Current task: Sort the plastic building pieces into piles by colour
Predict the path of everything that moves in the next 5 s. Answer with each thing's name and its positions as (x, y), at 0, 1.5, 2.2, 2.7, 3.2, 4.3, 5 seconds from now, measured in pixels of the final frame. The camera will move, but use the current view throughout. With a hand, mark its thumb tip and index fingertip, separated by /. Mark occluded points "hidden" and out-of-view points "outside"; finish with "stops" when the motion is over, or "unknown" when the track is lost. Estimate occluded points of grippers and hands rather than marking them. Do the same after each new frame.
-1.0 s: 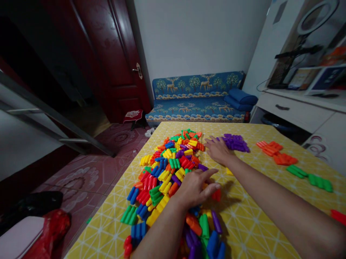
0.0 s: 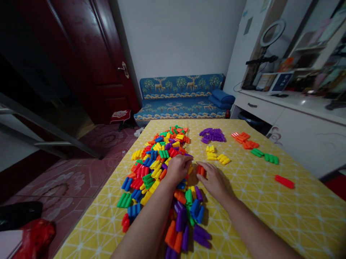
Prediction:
orange building piece: (201, 171) (242, 154) (241, 149) (241, 145) stops
left hand: (191, 162)/(195, 160) (191, 163)/(195, 163) (192, 164)/(195, 163) (191, 164)/(195, 163) (191, 164)/(194, 165) (192, 160)/(195, 162) (173, 156)/(180, 153)
right hand: (200, 174)/(197, 164) (246, 162)/(246, 158) (230, 152)/(232, 147) (238, 157)/(236, 154) unknown

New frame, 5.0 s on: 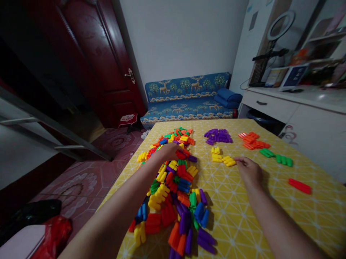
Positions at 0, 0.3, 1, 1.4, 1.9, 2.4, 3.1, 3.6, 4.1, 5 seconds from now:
red building piece: hidden hidden (203, 167) (214, 163) (245, 154) (244, 159) (294, 186) stops
red building piece: (182, 154) (184, 155) (193, 159) (192, 159) (193, 160) (193, 160) (196, 162) (208, 174) (275, 176) (275, 176)
bunch of mixed-colour building pieces: (189, 218) (189, 218) (189, 218) (189, 218) (189, 218) (189, 218) (189, 218) (189, 218) (189, 218) (190, 205)
right hand: (239, 162)/(235, 160) (239, 162)/(235, 160) (199, 170)/(200, 155) (209, 163)/(210, 156) (247, 157)/(244, 151) (246, 161)/(244, 157) (246, 173)/(241, 160) (213, 176)/(203, 166) (265, 176)/(269, 168) (211, 179)/(208, 180)

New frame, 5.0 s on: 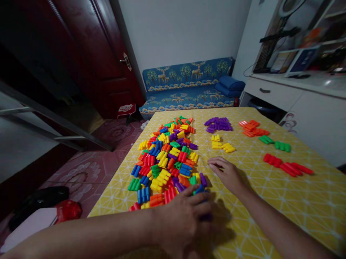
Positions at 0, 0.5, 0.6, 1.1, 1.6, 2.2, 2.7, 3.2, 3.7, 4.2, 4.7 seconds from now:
bunch of mixed-colour building pieces: (190, 187) (189, 152) (187, 149) (185, 154) (180, 154) (173, 154) stops
purple building piece: hidden hidden hidden hidden hidden (195, 135) (214, 170) (190, 146) stops
yellow building pieces: (194, 157) (194, 157) (194, 157) (194, 157) (194, 157) (194, 157) (194, 157) (194, 157) (198, 147) (226, 141) (225, 140)
left hand: outside/(225, 223) (193, 168)/(198, 160) (192, 158)/(195, 151) (191, 150)/(185, 148) (198, 145)/(200, 143) (200, 137)/(199, 134) (213, 164)/(215, 164) (191, 147)/(187, 141) (192, 147)/(187, 142) (193, 148)/(190, 143) (191, 147)/(190, 143)
right hand: (211, 164)/(207, 165) (210, 165)/(207, 160) (210, 165)/(206, 158) (211, 164)/(207, 161) (211, 165)/(207, 164) (211, 165)/(207, 165) (215, 160)/(211, 157) (215, 161)/(209, 153) (205, 152)/(195, 147) (228, 141)/(227, 136) (203, 154)/(194, 154)

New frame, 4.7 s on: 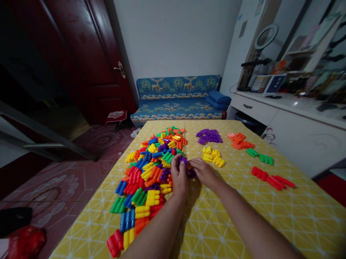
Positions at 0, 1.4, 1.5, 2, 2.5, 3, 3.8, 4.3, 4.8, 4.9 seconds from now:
purple building piece: (183, 161) (196, 160) (203, 156) (212, 137) hidden hidden hidden hidden hidden hidden
purple building piece: (192, 173) (192, 173) (192, 173) (190, 161) (189, 160) (202, 150) (217, 139) hidden hidden hidden
purple building piece: hidden hidden hidden hidden hidden hidden hidden (187, 165) (197, 158) (202, 143)
left hand: (183, 161)/(182, 156) (186, 160)/(189, 157) (184, 160)/(186, 155) (195, 162)/(192, 157) (192, 161)/(190, 156) (193, 165)/(193, 159) (195, 173)/(199, 168) (184, 162)/(182, 153) (191, 162)/(189, 156) (196, 164)/(195, 159)
right hand: (195, 168)/(186, 167) (194, 161)/(195, 157) (201, 156)/(203, 154) (207, 137)/(210, 137) (203, 138)/(204, 136) (199, 149)/(199, 148) (219, 139)/(219, 134) (192, 171)/(186, 161) (194, 161)/(193, 158) (199, 146)/(201, 144)

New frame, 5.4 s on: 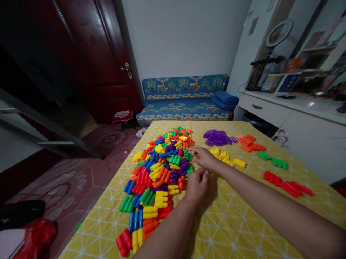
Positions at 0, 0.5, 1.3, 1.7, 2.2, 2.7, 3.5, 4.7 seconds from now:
green building piece: (188, 155) (221, 152) (266, 162) stops
green building piece: hidden hidden hidden hidden hidden (196, 163) (243, 154) (285, 162)
purple building piece: hidden hidden hidden hidden hidden hidden (196, 164) (211, 161)
left hand: (207, 173)/(212, 177) (205, 173)/(204, 163) (205, 173)/(207, 165) (208, 174)/(212, 166) (198, 172)/(199, 167) (191, 164)/(191, 163) (208, 167)/(211, 167) (204, 170)/(209, 160)
right hand: (194, 160)/(187, 152) (218, 153)/(219, 148) (208, 167)/(205, 159) (210, 167)/(207, 161) (208, 168)/(206, 163) (208, 168)/(205, 165) (238, 154)/(240, 157) (210, 164)/(209, 157)

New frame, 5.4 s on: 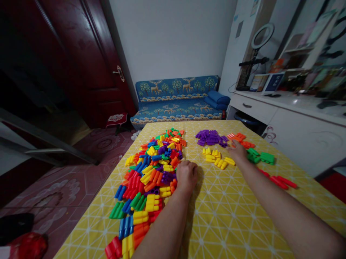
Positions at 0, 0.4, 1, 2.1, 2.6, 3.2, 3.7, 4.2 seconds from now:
green building piece: hidden hidden (191, 168) (205, 161) (230, 158) (259, 155) stops
orange building piece: hidden hidden hidden (193, 166) (196, 165) (200, 164) (204, 166) (243, 165)
left hand: (194, 168)/(197, 168) (193, 172)/(189, 164) (194, 169)/(194, 159) (198, 169)/(195, 157) (196, 169)/(196, 159) (202, 169)/(197, 159) (197, 165)/(198, 168) (188, 169)/(191, 163)
right hand: (224, 146)/(227, 141) (204, 168)/(203, 161) (203, 169)/(201, 162) (204, 164)/(204, 161) unknown

